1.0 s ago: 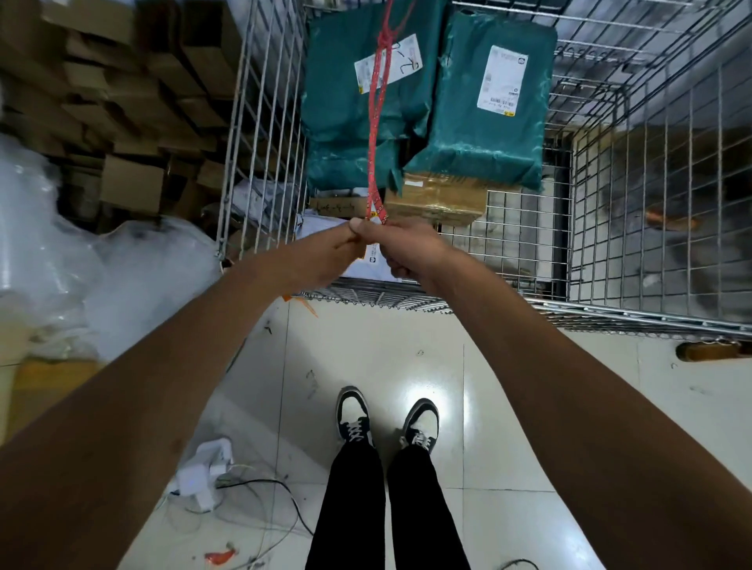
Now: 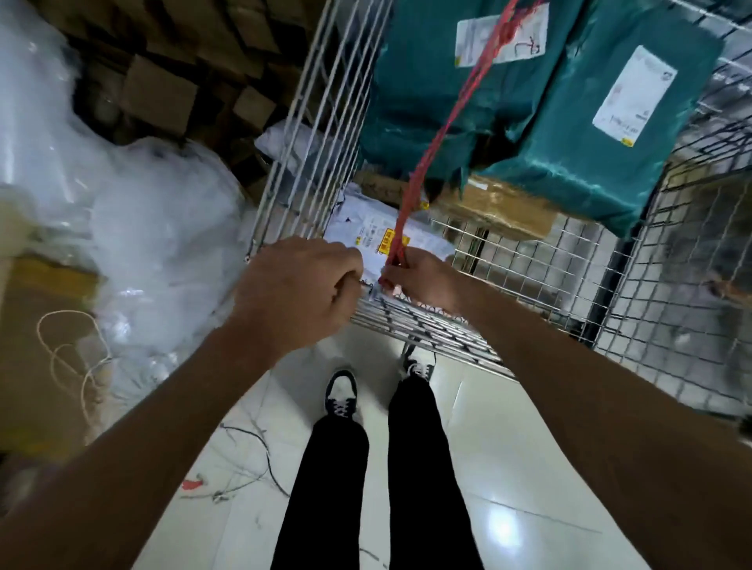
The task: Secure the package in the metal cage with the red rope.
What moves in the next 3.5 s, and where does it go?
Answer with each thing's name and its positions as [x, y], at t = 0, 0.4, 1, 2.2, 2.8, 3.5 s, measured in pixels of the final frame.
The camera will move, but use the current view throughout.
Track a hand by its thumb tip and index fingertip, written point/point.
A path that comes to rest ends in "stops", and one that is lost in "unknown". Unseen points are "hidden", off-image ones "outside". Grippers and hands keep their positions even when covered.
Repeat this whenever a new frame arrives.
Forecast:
red rope: [448, 127] [445, 137] [467, 101] [595, 84] [579, 82] [582, 94]
left hand: [349, 275]/[350, 279] [340, 277]/[342, 285] [339, 285]/[342, 292] [344, 277]/[337, 287] [343, 276]/[338, 288] [401, 263]/[363, 254]
right hand: [387, 270]/[390, 278] [373, 283]/[376, 279] [420, 259]/[432, 279] [538, 367]/[533, 358] [534, 353]/[536, 350] [560, 303]/[536, 325]

